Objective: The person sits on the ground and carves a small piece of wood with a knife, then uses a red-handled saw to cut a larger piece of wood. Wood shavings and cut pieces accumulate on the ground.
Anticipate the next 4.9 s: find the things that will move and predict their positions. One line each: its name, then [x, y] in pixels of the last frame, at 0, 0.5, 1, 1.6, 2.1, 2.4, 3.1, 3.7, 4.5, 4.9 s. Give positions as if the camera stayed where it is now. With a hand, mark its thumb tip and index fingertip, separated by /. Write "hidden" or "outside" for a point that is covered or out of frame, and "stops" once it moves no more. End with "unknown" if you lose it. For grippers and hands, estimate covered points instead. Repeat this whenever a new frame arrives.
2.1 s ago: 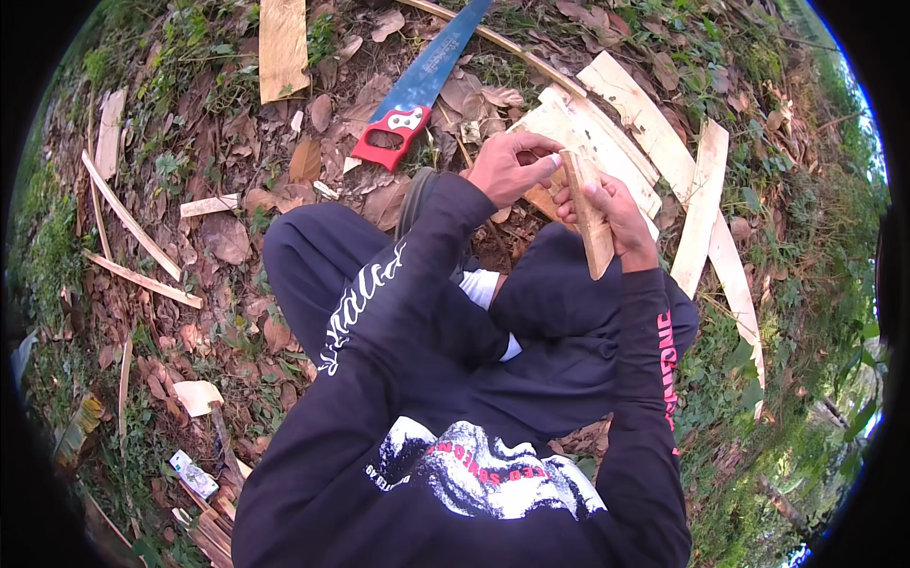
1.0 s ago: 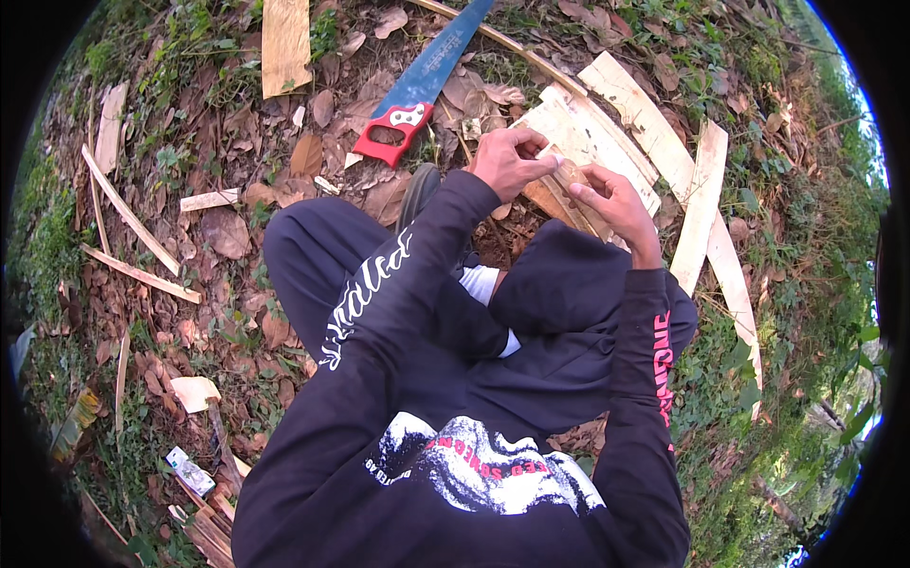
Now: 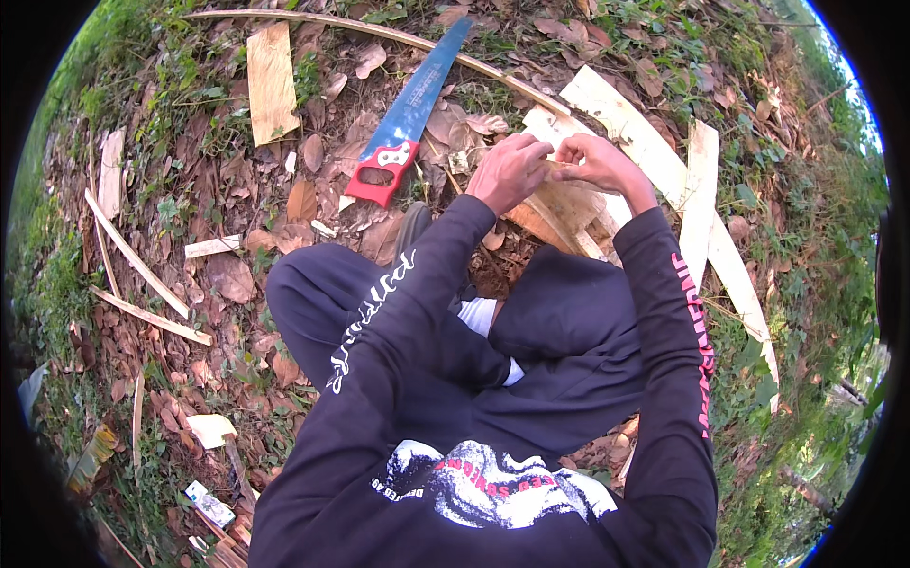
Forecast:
pale wooden slat with angled end: [557, 170] [551, 161] [541, 159] [530, 156] [541, 158] [543, 160] [542, 157] [555, 161] stops
left hand: [545, 171]/[547, 152] [542, 161]/[542, 146] [540, 163]/[540, 146] [504, 155]/[503, 153] [525, 160]/[519, 156] [529, 160]/[519, 159] [502, 207]/[494, 202] [515, 150]/[509, 151] [533, 160]/[528, 161] [525, 174]/[520, 172]
right hand: [555, 179]/[564, 162] [552, 161]/[557, 143] [559, 135]/[560, 149] [561, 137]/[566, 152] [565, 136]/[570, 150] [565, 137]/[570, 152] [570, 133]/[580, 150] stops

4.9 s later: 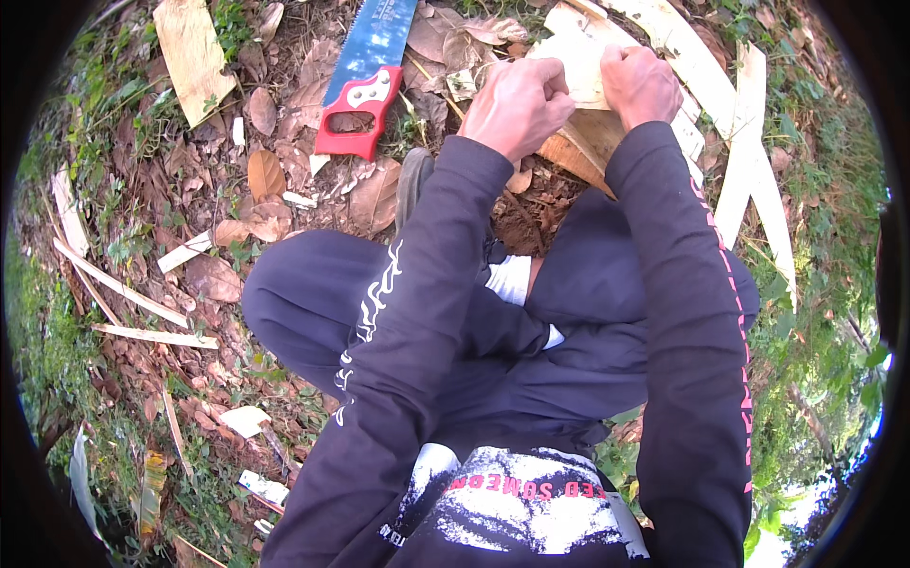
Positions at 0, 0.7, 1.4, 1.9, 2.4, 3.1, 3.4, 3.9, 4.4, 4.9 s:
pale wooden slat with angled end: [584, 77] [586, 71] [589, 73] [580, 66] [586, 75] [584, 273] [568, 413] [664, 329] [607, 410] [609, 404]
flat pale wooden slat: hidden hidden hidden hidden hidden hidden [521, 412] [580, 381] [600, 349] [607, 331]
left hand: [561, 101]/[552, 98] [555, 69]/[552, 62] [568, 75]/[559, 73] [518, 159]/[516, 159] [500, 101]/[496, 100] [481, 307]/[513, 282] [506, 429]/[528, 395] [496, 407]/[517, 380] [495, 382]/[520, 350] [479, 352]/[510, 335]
right hand: [618, 50]/[626, 65] [619, 47]/[625, 59] [614, 46]/[621, 58] [617, 44]/[625, 57] [621, 44]/[623, 54] [656, 192]/[639, 207] [625, 334]/[645, 330] [771, 281]/[730, 273] [632, 331]/[573, 339] [624, 325]/[586, 333]

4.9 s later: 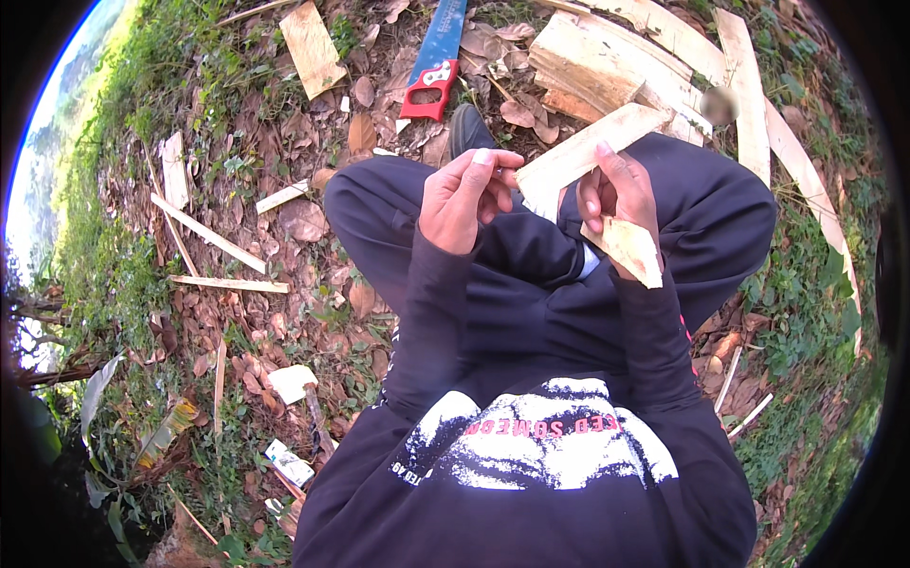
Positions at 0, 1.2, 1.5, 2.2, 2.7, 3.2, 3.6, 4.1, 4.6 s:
pale wooden slat with angled end: [627, 248] [619, 230] [594, 229] [546, 162] [545, 153] [544, 157] [551, 158] [538, 170] [540, 166]
flat pale wooden slat: [589, 148] [578, 168] [543, 166] [518, 163] [530, 173] [524, 170] [534, 177] hidden hidden
left hand: [487, 155]/[516, 160] [535, 205]/[541, 157] [522, 172]/[507, 154] [485, 147]/[487, 149] [492, 147]/[496, 147] stops
right hand: [601, 140]/[579, 163] [598, 153]/[588, 187] [595, 150]/[568, 196] [536, 183]/[547, 140] [562, 155]/[558, 140] [533, 183]/[548, 145] [546, 177]/[551, 144] [532, 193]/[543, 146] [536, 191]/[548, 152]

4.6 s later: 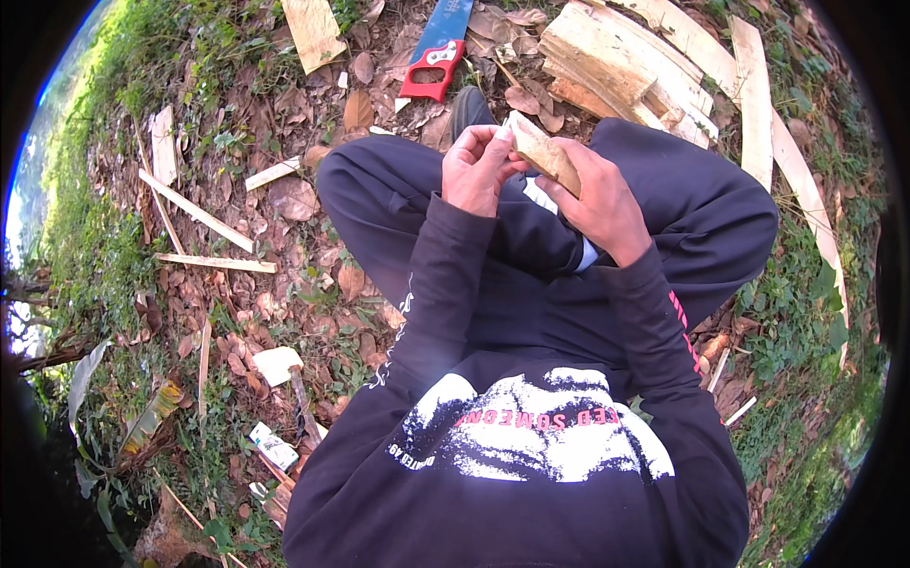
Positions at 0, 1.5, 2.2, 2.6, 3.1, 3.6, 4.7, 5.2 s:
pale wooden slat with angled end: [547, 156] [548, 153] [549, 148] [550, 148] [551, 149] [554, 150] [556, 145] [577, 178]
left hand: [498, 131]/[503, 131] [496, 128]/[504, 127] [503, 132]/[506, 120] [507, 132]/[508, 121] [505, 132]/[506, 123] [507, 129]/[508, 122] [543, 136]/[525, 122] [562, 177]/[539, 130]
right hand: [542, 181]/[556, 142] [546, 174]/[555, 132] [547, 169]/[561, 126] [541, 167]/[556, 120] [541, 172]/[560, 128] [544, 171]/[563, 132] [547, 161]/[566, 129] [557, 198]/[589, 136]

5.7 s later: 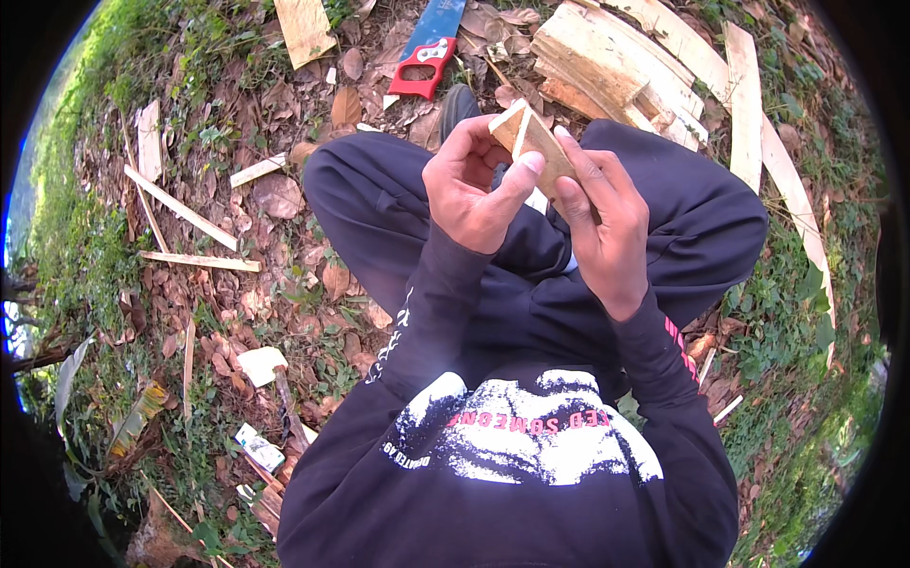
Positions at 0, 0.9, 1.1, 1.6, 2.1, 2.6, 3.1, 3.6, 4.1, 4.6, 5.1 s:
pale wooden slat with angled end: [550, 163] [532, 152] [532, 153] [538, 158] [538, 158] [539, 164] [533, 169] [537, 142] [541, 140] [550, 150] [557, 135]
flat pale wooden slat: [512, 132] [480, 109] [478, 109] [483, 113] [484, 114] [493, 126] [482, 134] [487, 88] [496, 88] [506, 93] [523, 90]
left hand: [535, 160]/[514, 120] [502, 128]/[482, 103] [501, 129]/[480, 105] [511, 139]/[483, 106] [514, 141]/[487, 109] [526, 160]/[508, 99] [507, 184]/[502, 104] [530, 133]/[506, 104] [539, 131]/[520, 112] [545, 135]/[532, 112] [559, 136]/[544, 107]
right hand: [560, 180]/[562, 134] [561, 204]/[554, 151] [562, 206]/[556, 152] [565, 211]/[558, 155] [565, 212]/[557, 159] [575, 219]/[553, 167] [567, 231]/[549, 175] [564, 202]/[561, 147] [572, 202]/[566, 150] [574, 180]/[572, 123] [562, 163]/[566, 105]

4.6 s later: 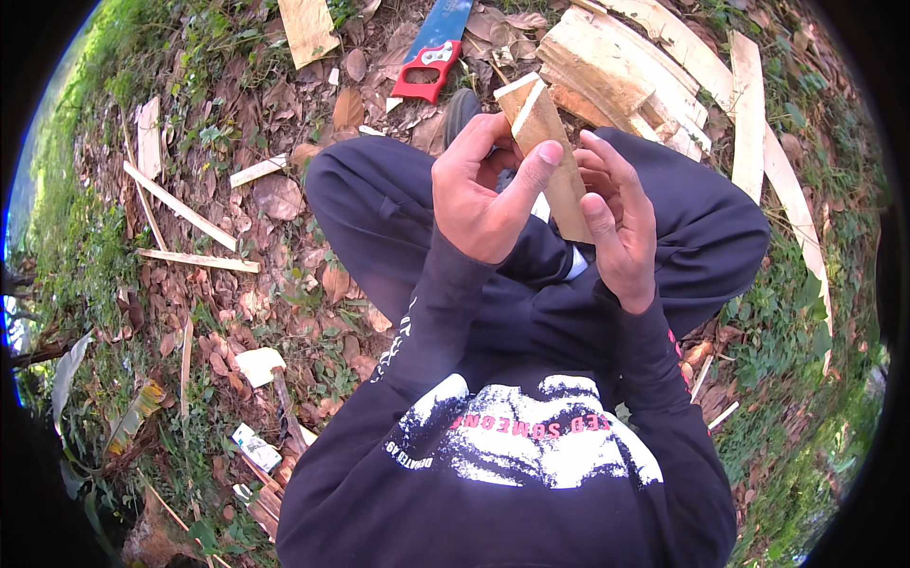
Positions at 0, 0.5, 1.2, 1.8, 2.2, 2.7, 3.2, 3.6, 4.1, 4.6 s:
pale wooden slat with angled end: [557, 163] [565, 148] [596, 71] [597, 64] [593, 56] [594, 56] [595, 57] [595, 57] [593, 52] [597, 59]
left hand: [553, 148]/[540, 124] [567, 149]/[551, 119] [518, 61]/[522, 54] [552, 32]/[550, 29] [568, 27]/[564, 27] [567, 30]/[563, 29] [569, 27]/[564, 27] [570, 27]/[565, 26] [557, 21]/[553, 23] [560, 23]/[558, 24]
right hand: [580, 195]/[580, 135] [569, 176]/[574, 117] [600, 70]/[594, 49] [605, 68]/[600, 54] [604, 64]/[598, 48] [592, 68]/[596, 44] [591, 67]/[596, 47] [592, 67]/[596, 44] [594, 68]/[597, 46] [599, 75]/[603, 49]

